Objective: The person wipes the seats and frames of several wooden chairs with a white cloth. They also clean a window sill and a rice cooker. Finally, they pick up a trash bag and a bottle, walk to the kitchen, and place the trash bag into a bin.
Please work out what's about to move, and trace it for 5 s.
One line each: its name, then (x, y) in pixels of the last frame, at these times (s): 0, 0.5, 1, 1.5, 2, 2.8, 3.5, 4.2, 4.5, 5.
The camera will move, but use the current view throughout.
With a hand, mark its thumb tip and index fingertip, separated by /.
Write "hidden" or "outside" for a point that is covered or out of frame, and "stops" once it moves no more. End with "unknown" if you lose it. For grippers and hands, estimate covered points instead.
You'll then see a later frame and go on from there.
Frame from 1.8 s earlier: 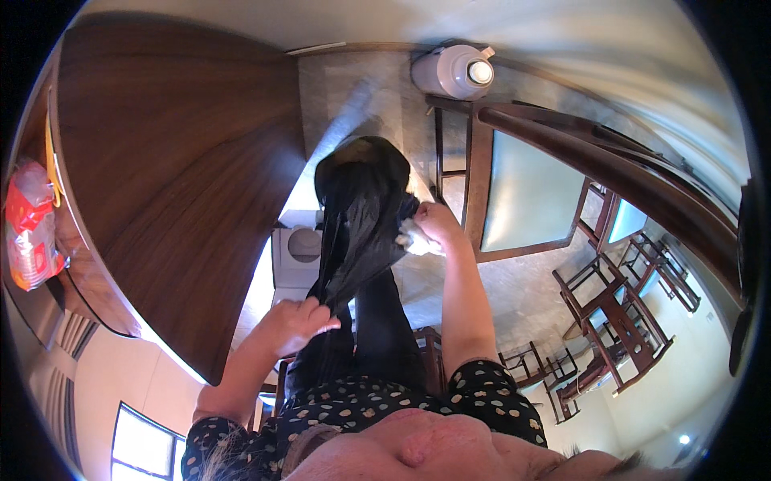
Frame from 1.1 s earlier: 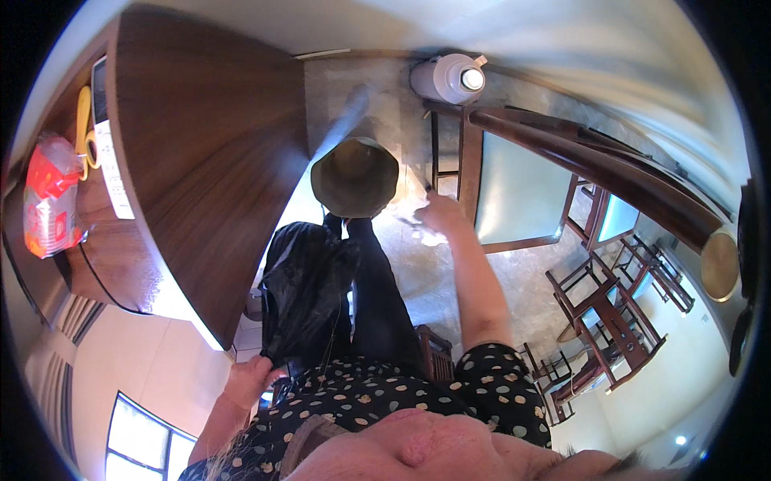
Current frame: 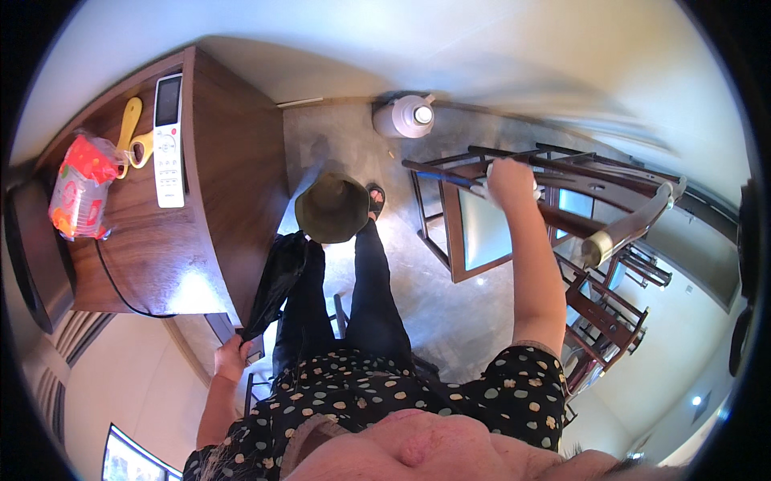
black trash bag: (277, 279) (276, 292) (285, 288) (298, 280) (277, 293) (494, 331) (647, 329) (678, 262) (682, 235) (679, 213)
brown and gold box: (235, 337) (253, 348) (269, 346) (292, 342) (253, 346) (468, 380) (647, 350) (686, 261) (688, 234) (682, 206)
pale pink thermos flask: (404, 117) (404, 117) (408, 116) (400, 148) (382, 162) (497, 321) (552, 310) (620, 254) (632, 232) (656, 227)
white cloth with blue brush: (496, 186) (497, 200) (448, 123) (421, 172) (384, 196) (482, 344) (537, 330) (609, 259) (624, 231) (650, 227)
small round thermos stopper: (423, 115) (423, 115) (422, 117) (411, 151) (377, 149) (514, 316) (572, 303) (638, 248) (649, 228) (669, 224)
left hand: (251, 343)/(242, 345) (262, 348)/(257, 354) (278, 354)/(275, 361) (295, 344)/(291, 354) (261, 352)/(258, 361) (342, 369)/(326, 373) (664, 336)/(666, 338) (690, 250)/(693, 244) (698, 221)/(699, 218) (684, 206)/(683, 200)
right hand: (497, 174)/(499, 175) (496, 194)/(497, 189) (439, 118)/(433, 95) (426, 157)/(429, 151) (392, 186)/(394, 187) (490, 332)/(487, 330) (547, 323)/(541, 322) (618, 257)/(611, 256) (632, 230)/(627, 228) (655, 227)/(650, 228)

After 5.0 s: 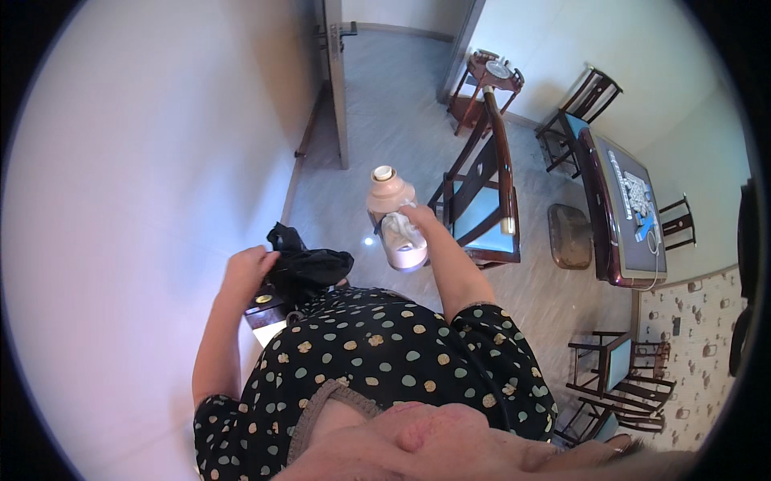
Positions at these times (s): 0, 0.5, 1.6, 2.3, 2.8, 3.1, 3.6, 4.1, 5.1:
black trash bag: (305, 267) (390, 161) (376, 31) (353, 21) (297, 24) (264, 33) (236, 42) (257, 3) outside
brown and gold box: (267, 317) (351, 153) (359, 23) (349, 19) (288, 15) (261, 19) (230, 26) outside outside
pale pink thermos flask: (395, 216) (422, 117) (417, 23) (417, 19) (390, 0) outside outside outside outside
white cloth with blue brush: (400, 230) (422, 127) (426, 32) (428, 24) (399, 2) outside outside hidden hidden
small round thermos stopper: (383, 172) (421, 82) (415, 15) (410, 14) outside outside outside outside outside
left hand: (275, 256)/(264, 263) (390, 122)/(378, 124) (374, 4)/(366, 8) outside outside/(278, 1) (250, 1)/(248, 8) (228, 9)/(225, 15) outside outside
right hand: (400, 209)/(404, 215) (427, 109)/(431, 119) (429, 23)/(428, 28) (429, 17)/(433, 23) outside/(396, 4) outside outside outside outside

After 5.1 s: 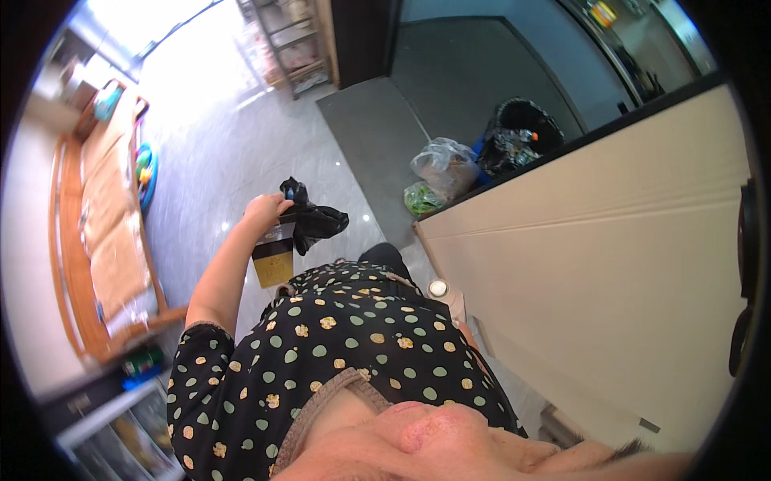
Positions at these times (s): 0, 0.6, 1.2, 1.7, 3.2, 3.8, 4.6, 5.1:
black trash bag: (311, 218) (458, 61) (561, 80) (556, 136) (538, 163) (538, 163) hidden hidden
brown and gold box: (273, 255) (420, 31) (539, 37) (572, 90) (543, 122) (543, 122) hidden hidden
pale pink thermos flask: (443, 301) (427, 247) (411, 197) hidden (445, 153) (491, 139) (541, 2) outside
white cloth with blue brush: hidden hidden hidden hidden hidden hidden (552, 11) outside
small round thermos stopper: (437, 287) hidden hidden hidden (450, 154) (499, 138) outside outside
left hand: (294, 199)/(281, 205) (469, 19)/(461, 12) (600, 39)/(595, 33) (606, 91)/(610, 94) (526, 93)/(523, 94) (490, 53)/(485, 54) outside outside
right hand: (449, 319)/(449, 321) (426, 257)/(425, 267) (390, 192)/(382, 207) (417, 142)/(404, 155) (432, 138)/(423, 153) (480, 128)/(476, 147) (552, 7)/(558, 11) outside

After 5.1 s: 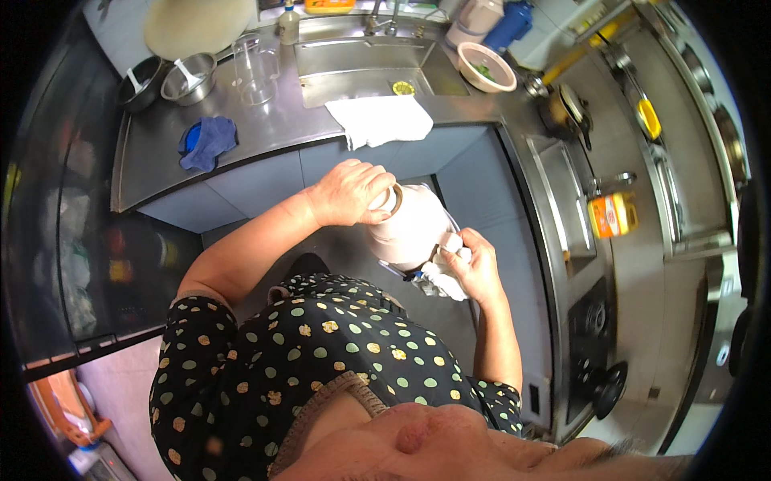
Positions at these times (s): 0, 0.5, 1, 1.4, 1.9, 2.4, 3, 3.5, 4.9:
pale pink thermos flask: (410, 228) (426, 101) (444, 87) (442, 79) (448, 73) (433, 65) (443, 66) (533, 86) (559, 95)
white cloth with blue brush: (443, 277) (453, 127) (455, 90) (444, 79) (446, 76) (455, 68) (477, 83) (538, 108) (571, 118)
small round thermos stopper: (382, 198) (325, 86) (332, 130) (325, 134) (325, 133) (322, 121) (351, 116) (373, 111) (519, 94)
left hand: (384, 211)/(386, 184) (322, 82)/(320, 85) (329, 122)/(322, 129) (321, 128)/(315, 136) (323, 127)/(317, 134) (318, 115)/(313, 124) (353, 109)/(346, 113) (374, 106)/(367, 106) (520, 95)/(508, 90)
right hand: (445, 253)/(453, 247) (450, 94)/(458, 95) (426, 69)/(440, 70) (413, 68)/(424, 67) (417, 68)/(426, 66) (431, 59)/(437, 58) (474, 72)/(483, 70) (555, 90)/(560, 97) (577, 110)/(580, 115)

